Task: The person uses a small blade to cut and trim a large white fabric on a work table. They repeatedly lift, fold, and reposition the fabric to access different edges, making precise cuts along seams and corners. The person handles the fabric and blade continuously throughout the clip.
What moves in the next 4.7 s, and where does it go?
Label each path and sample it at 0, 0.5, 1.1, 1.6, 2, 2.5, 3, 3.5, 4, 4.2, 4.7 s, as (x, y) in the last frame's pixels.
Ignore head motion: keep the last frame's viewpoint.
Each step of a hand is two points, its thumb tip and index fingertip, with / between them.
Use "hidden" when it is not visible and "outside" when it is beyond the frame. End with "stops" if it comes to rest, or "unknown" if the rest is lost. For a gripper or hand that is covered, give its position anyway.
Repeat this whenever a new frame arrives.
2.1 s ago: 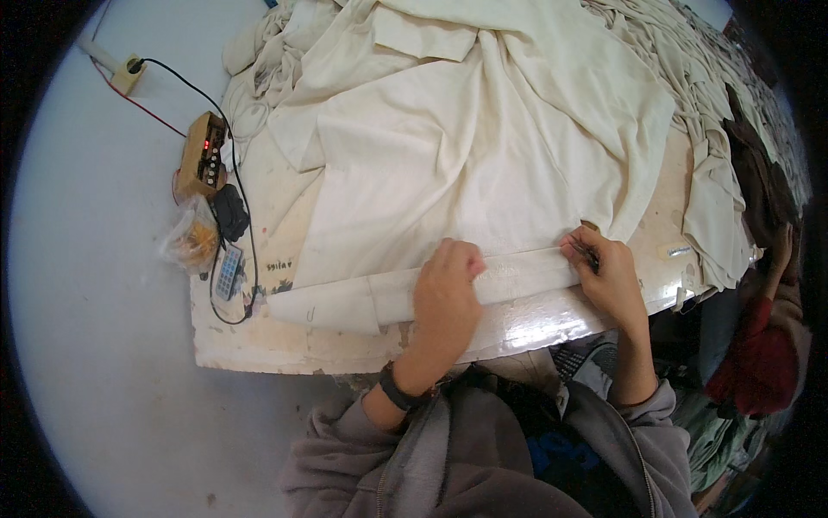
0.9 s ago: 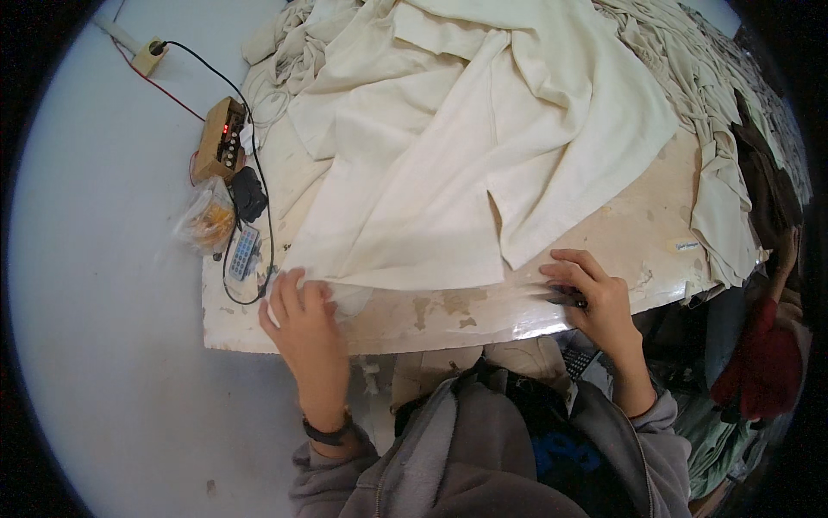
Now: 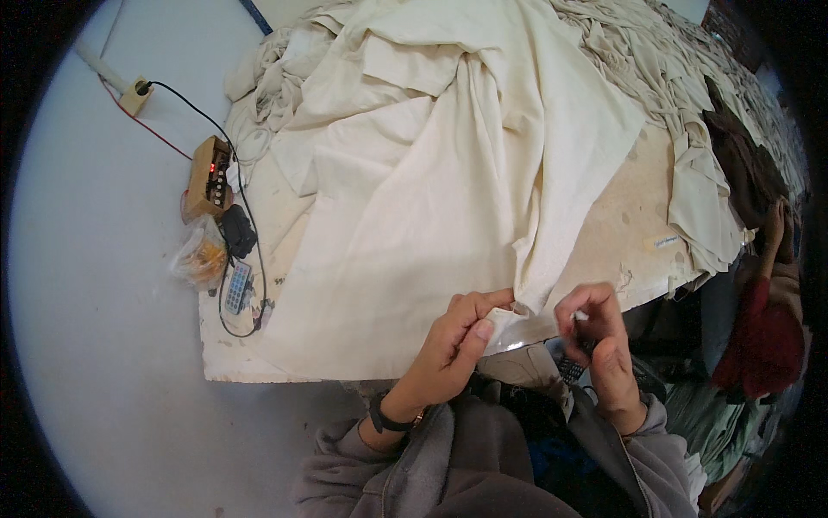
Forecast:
small black thread snips: (583, 342) (552, 328) (590, 328) (545, 336) (554, 337) (630, 362) (527, 342) (556, 347) (557, 395) (516, 302) (663, 283)
left hand: (488, 321)/(504, 322) (502, 348)/(506, 337) (487, 337)/(500, 339) (481, 347)/(490, 344) (484, 347)/(487, 348) (466, 348)/(468, 343) (478, 350)/(478, 345) (469, 348)/(472, 343) (438, 327)/(445, 337) (400, 326)/(415, 326) (338, 340)/(342, 317)
right hand: (570, 332)/(561, 306) (540, 328)/(531, 317) (550, 345)/(541, 332) (526, 349)/(528, 318) (531, 344)/(533, 323) (596, 367)/(560, 363) (507, 354)/(506, 322) (514, 372)/(523, 351) (490, 389)/(495, 366) (506, 303)/(509, 252) (646, 283)/(633, 253)

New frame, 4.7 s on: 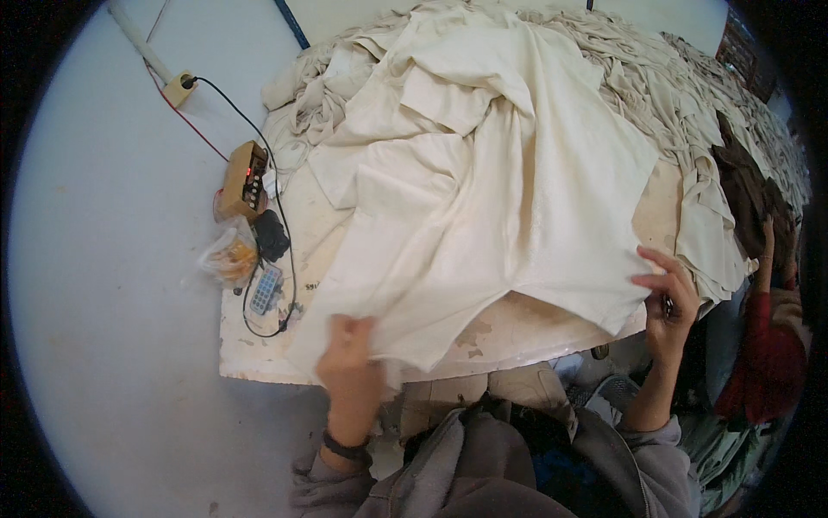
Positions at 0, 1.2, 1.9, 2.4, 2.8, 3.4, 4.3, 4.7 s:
large white fabric garment: (492, 194) (498, 209) (507, 205) (520, 174) (535, 163) (530, 179) (527, 162) (515, 158)
small black thread snips: (668, 306) (613, 288) (623, 284) (637, 269) (661, 280) (667, 320) (581, 269) (653, 216)
left hand: (365, 347)/(371, 325) (463, 326)/(452, 268) (492, 322)/(491, 315) (566, 230)/(560, 227) (538, 266)/(548, 261) (517, 307)/(521, 293) (328, 330)/(359, 330) (377, 363)/(332, 354)
right hand: (653, 307)/(641, 278) (606, 288)/(595, 265) (609, 277)/(615, 240) (613, 268)/(619, 253) (614, 268)/(632, 231) (612, 341)/(609, 331) (571, 260)/(575, 238) (645, 213)/(650, 191)

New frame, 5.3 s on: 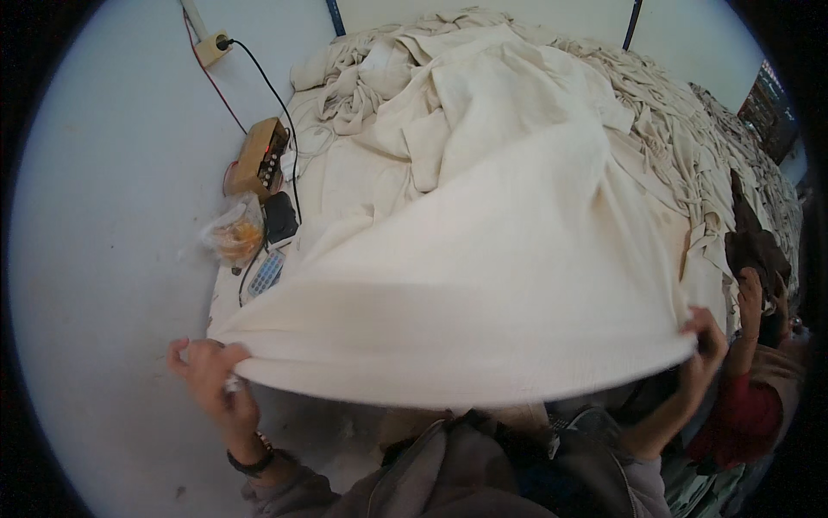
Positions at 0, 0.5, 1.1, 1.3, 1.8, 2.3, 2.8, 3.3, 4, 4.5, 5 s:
large white fabric garment: (498, 233) (475, 241) (523, 242) (506, 238) (496, 240) (501, 241) (499, 245) stops
small black thread snips: (656, 297) (650, 318) (650, 336) (588, 363) (612, 362) (597, 343) (558, 384) (574, 388) (619, 386) (557, 380) (560, 374)
left hand: (250, 358)/(244, 346) (314, 308)/(303, 292) (428, 326)/(428, 317) (277, 302)/(269, 290) (536, 377)/(532, 376) (525, 379)/(508, 384) (535, 394)/(506, 398) (533, 394)/(514, 397) (516, 381)/(517, 387) stops
right hand: (689, 343)/(690, 334) (629, 322)/(635, 323) (633, 348)/(638, 329) (582, 359)/(586, 342) (571, 370)/(576, 356) (566, 339)/(576, 326) (552, 386)/(549, 381) (553, 389)/(552, 375) (580, 398)/(568, 398) (536, 396)/(540, 364) (538, 388)/(540, 362)

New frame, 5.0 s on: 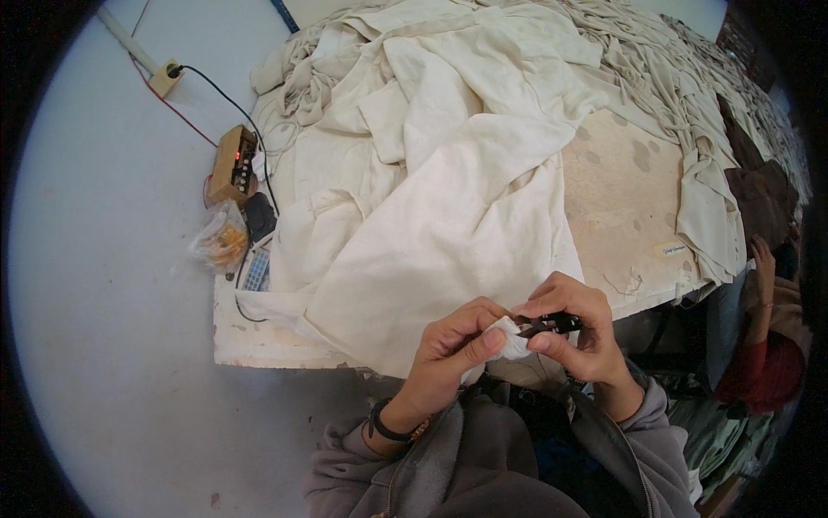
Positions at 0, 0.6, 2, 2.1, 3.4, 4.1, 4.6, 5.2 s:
small black thread snips: (549, 325) (619, 318) (596, 359) (587, 373) (620, 349) (615, 289) (575, 273) (573, 262)
left hand: (495, 332)/(509, 346) (522, 397)/(511, 385) (236, 282)/(212, 269) (217, 273)/(189, 264) (543, 261)/(544, 252) (531, 265)/(534, 261) stops
right hand: (526, 342)/(524, 314) (594, 314)/(604, 291) (589, 362)/(573, 342) (585, 372)/(570, 355) (601, 345)/(616, 348) (596, 298)/(611, 271) (570, 280)/(574, 268) (571, 272)/(575, 251)

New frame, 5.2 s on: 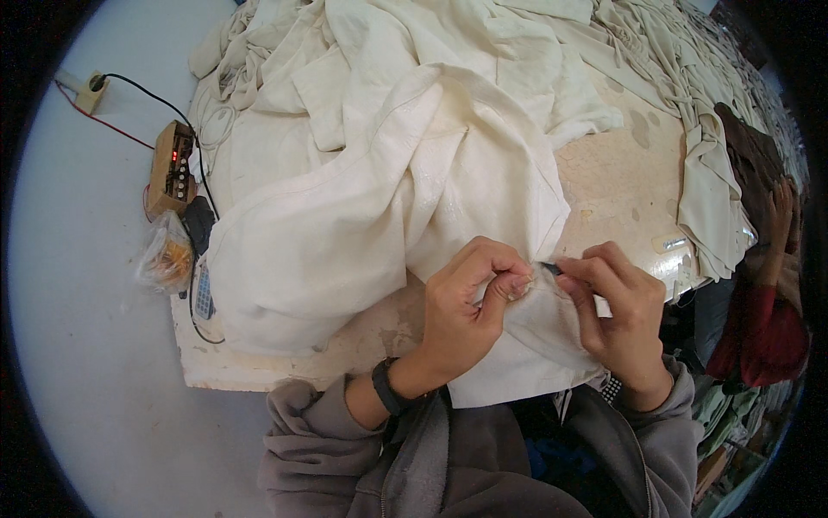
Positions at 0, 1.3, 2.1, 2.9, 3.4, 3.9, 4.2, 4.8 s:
large white fabric garment: (414, 181) (438, 179) (426, 175) (429, 178) (426, 175) stops
small black thread snips: (564, 275) (638, 334) (677, 332) (640, 323) (663, 322) (587, 354) (587, 352) (686, 313)
left hand: (512, 270)/(519, 269) (576, 346)/(592, 298) (554, 340)/(551, 325) (537, 347)/(543, 323) (528, 349)/(530, 337) (527, 351)/(529, 335) stops
right hand: (561, 285)/(567, 262) (599, 348)/(604, 320) (618, 307)/(630, 296) (601, 302)/(612, 297) (612, 304)/(614, 284) (555, 359)/(574, 326) (556, 355)/(572, 327) (651, 291)/(652, 276)

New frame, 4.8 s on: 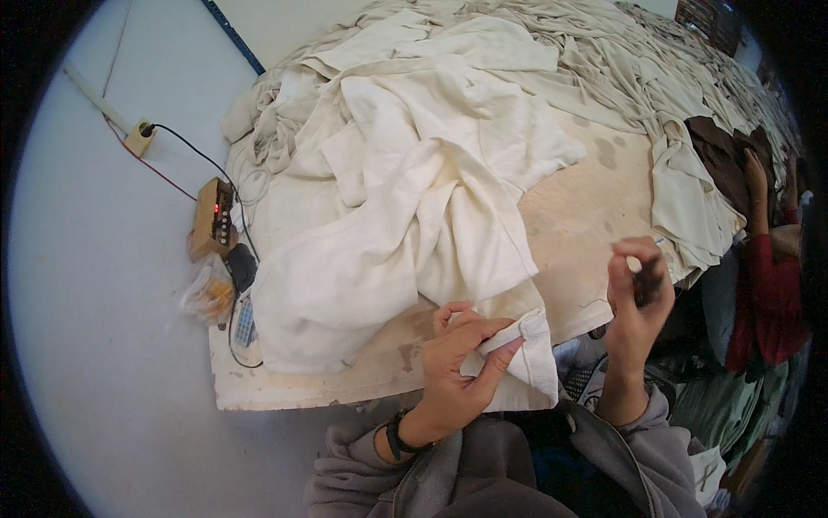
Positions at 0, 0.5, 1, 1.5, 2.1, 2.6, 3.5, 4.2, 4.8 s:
large white fabric garment: (420, 214) (418, 213) (414, 219) (421, 218) (410, 223) (410, 219) (408, 241) (407, 242) (417, 257)
small black thread snips: (644, 280) (656, 296) (667, 312) (677, 329) (650, 266) (593, 270) (539, 307) (535, 310) (582, 387)
left hand: (516, 342)/(514, 326) (515, 338)/(510, 328) (496, 346)/(487, 356) (531, 382)/(545, 339) (411, 325)/(424, 328) (419, 317)/(406, 315) (483, 326)/(480, 319) (487, 334)/(482, 325) (474, 422)/(465, 422)
right hand: (605, 268)/(607, 260) (628, 362)/(607, 358) (546, 363)/(553, 364) (643, 294)/(655, 279) (623, 263)/(624, 275) (584, 273)/(591, 260) (524, 315)/(528, 293) (520, 319)/(523, 295) (578, 387)/(557, 376)

